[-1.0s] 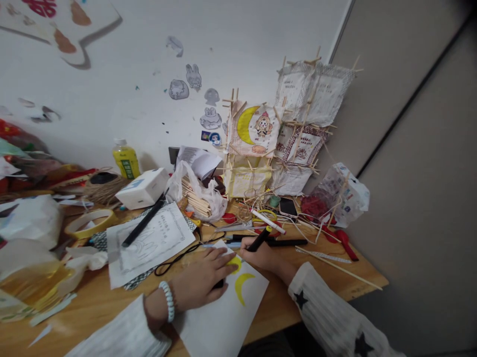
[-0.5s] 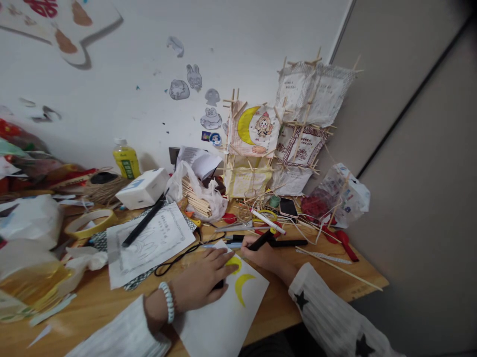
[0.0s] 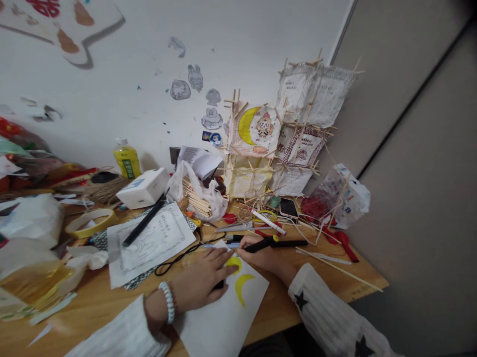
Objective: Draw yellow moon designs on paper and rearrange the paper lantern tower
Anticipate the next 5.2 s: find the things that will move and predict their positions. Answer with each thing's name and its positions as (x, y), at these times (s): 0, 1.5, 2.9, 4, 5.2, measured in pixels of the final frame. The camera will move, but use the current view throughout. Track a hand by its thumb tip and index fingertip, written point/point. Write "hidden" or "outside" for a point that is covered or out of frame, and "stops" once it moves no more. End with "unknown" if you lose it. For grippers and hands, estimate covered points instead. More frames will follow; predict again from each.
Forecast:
black marker with yellow end: (260, 245) (256, 244) (258, 239) (255, 253) (253, 249)
left hand: (222, 286)/(240, 271) (224, 286)/(240, 270) (224, 287)/(240, 270) (218, 303)/(239, 279) (217, 305)/(239, 281)
right hand: (240, 250)/(240, 252) (234, 251)/(236, 253) (244, 248)/(244, 250) (233, 261)/(232, 262) (233, 263)/(232, 263)

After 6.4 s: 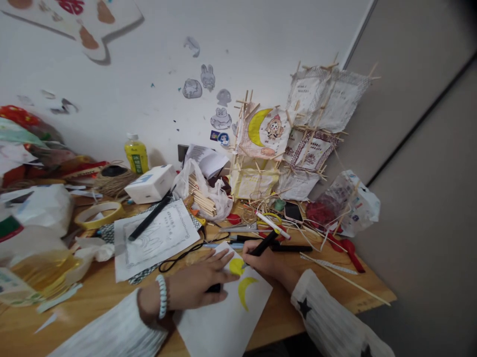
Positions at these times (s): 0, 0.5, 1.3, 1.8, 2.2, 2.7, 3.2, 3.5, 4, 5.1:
black marker with yellow end: (263, 245) (274, 237) (273, 228) (242, 231) (234, 232) (228, 251) (224, 250) (225, 250) (232, 245) (234, 244)
white paper with yellow moons: (225, 306) (224, 298) (218, 257) (219, 263) stops
left hand: (224, 295)/(242, 277) (220, 247)/(223, 244) (198, 224)/(201, 220) (214, 237)/(211, 220) (222, 246)/(223, 238) (228, 259)/(224, 253) (225, 255)/(222, 254) (223, 254)/(218, 253) (220, 250)/(222, 245) (219, 252)/(225, 245)
right hand: (246, 257)/(248, 260) (252, 240)/(254, 246) (248, 218)/(250, 220) (220, 230)/(218, 234) (220, 232)/(220, 233) (232, 241)/(238, 251) (230, 248)/(231, 251) (231, 252)/(228, 248) (231, 247)/(231, 244) (235, 247)/(233, 244)

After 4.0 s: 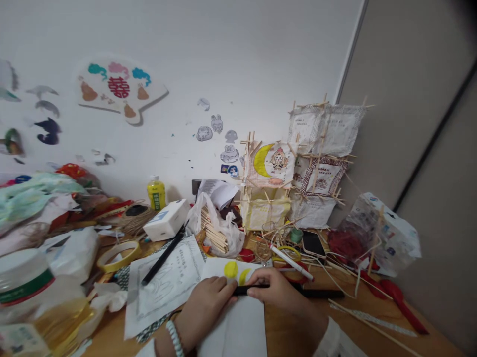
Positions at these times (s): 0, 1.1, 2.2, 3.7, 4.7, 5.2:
black marker with yellow end: (247, 290) (249, 289) (243, 286) (231, 263) (213, 270) (223, 284)
black marker: (163, 258) (163, 258) (163, 258) (211, 261) (208, 274) (215, 288)
white marker with pink end: (292, 263) (292, 263) (292, 263) (292, 263) (248, 260) (228, 292)
left hand: (234, 296)/(236, 289) (234, 299)/(239, 289) (237, 293)/(234, 276) (224, 260)/(224, 265) (229, 267)/(233, 264) (239, 293)/(236, 298)
right hand: (246, 293)/(246, 289) (251, 294)/(248, 288) (249, 286)/(249, 286) (241, 274)/(235, 259) (246, 255)/(247, 248) (214, 279)/(210, 265)

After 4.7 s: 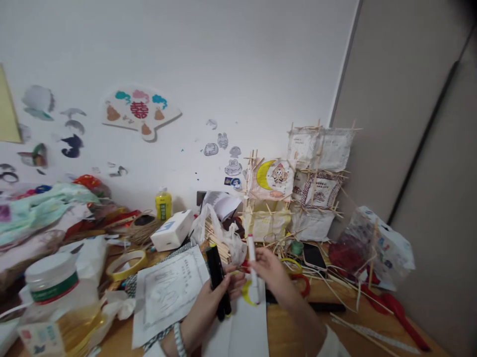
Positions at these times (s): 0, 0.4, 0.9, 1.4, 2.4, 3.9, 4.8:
black marker with yellow end: (220, 278) (229, 291) (231, 277) (225, 274) (234, 253) stops
black marker: (215, 282) (222, 294) (222, 294) (217, 284) (230, 254) (227, 256) (227, 257)
white marker with pink end: (253, 268) (235, 297) (230, 293) (226, 285) (235, 257) (237, 253) (238, 251)
left hand: (235, 274)/(237, 274) (244, 299)/(241, 307) (235, 323)/(242, 302) (236, 315)/(239, 287) (220, 277)/(224, 276) (221, 281)/(227, 286) (221, 280)/(226, 283)
right hand: (250, 264)/(250, 258) (222, 285)/(217, 272) (211, 295)/(220, 283) (201, 285)/(211, 278) (234, 234)/(232, 243) (229, 240)/(231, 241) (227, 240)/(230, 240)

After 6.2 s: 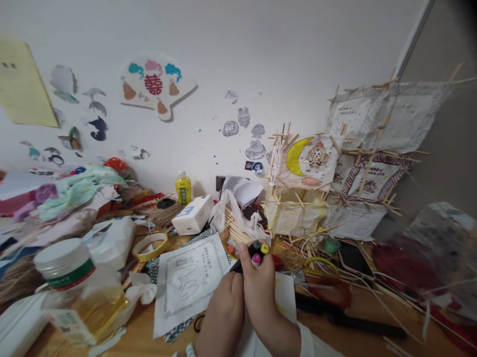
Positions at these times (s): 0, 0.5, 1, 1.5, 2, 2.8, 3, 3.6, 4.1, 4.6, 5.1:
black marker with yellow end: (261, 252) (260, 255) (257, 259) (256, 249) (254, 250) (255, 252) (257, 252) (265, 263) (248, 268) (247, 266) (236, 274)
black marker: (248, 255) (247, 257) (246, 258) (247, 254) (247, 253) (250, 254) (253, 253) (260, 263) (244, 271) (243, 267) (233, 277)
white marker with pink end: (256, 260) (252, 267) (249, 269) (258, 254) (254, 262) (258, 262) (259, 263) (269, 267) (256, 277) (252, 273) (243, 279)
left hand: (235, 293)/(249, 292) (236, 291)/(252, 281) unknown
right hand: (241, 243)/(245, 252) (236, 249)/(242, 256) (233, 252)/(239, 258) (245, 237)/(247, 242) (245, 238)/(247, 241) (264, 223)/(263, 236) (264, 223)/(263, 238) (250, 233)/(256, 244) (245, 232)/(246, 248) (245, 252)/(243, 230) (253, 266)/(245, 262)

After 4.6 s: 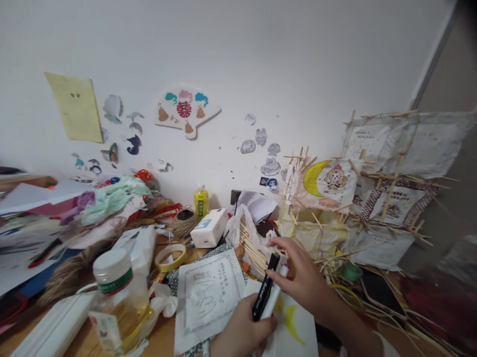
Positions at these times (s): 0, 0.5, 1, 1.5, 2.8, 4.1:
black marker with yellow end: (268, 287) (255, 293) (255, 232) (245, 230) hidden hidden
black marker: (265, 288) (252, 297) (254, 231) (243, 231) hidden hidden
white marker with pink end: (274, 296) (262, 301) (256, 239) (245, 244) hidden hidden
printed sheet with line drawing: (211, 297) (211, 297) (206, 294) (199, 294) (195, 293) (219, 280)
green checkered sheet: (174, 282) (174, 282) (203, 257) (214, 259) (187, 262) (175, 279)
yellow utility knife: hidden hidden (240, 270) (240, 270) (256, 248) (251, 257)
left hand: (272, 323)/(273, 314) (256, 311)/(262, 290) (224, 299)/(210, 273) (217, 296)/(205, 274) (209, 282)/(220, 268) (235, 234)/(236, 246)
right hand: (268, 273)/(265, 250) (272, 288)/(264, 282) (261, 251)/(257, 241) (250, 256)/(248, 249) (256, 257)/(254, 259) (254, 269)/(254, 270)

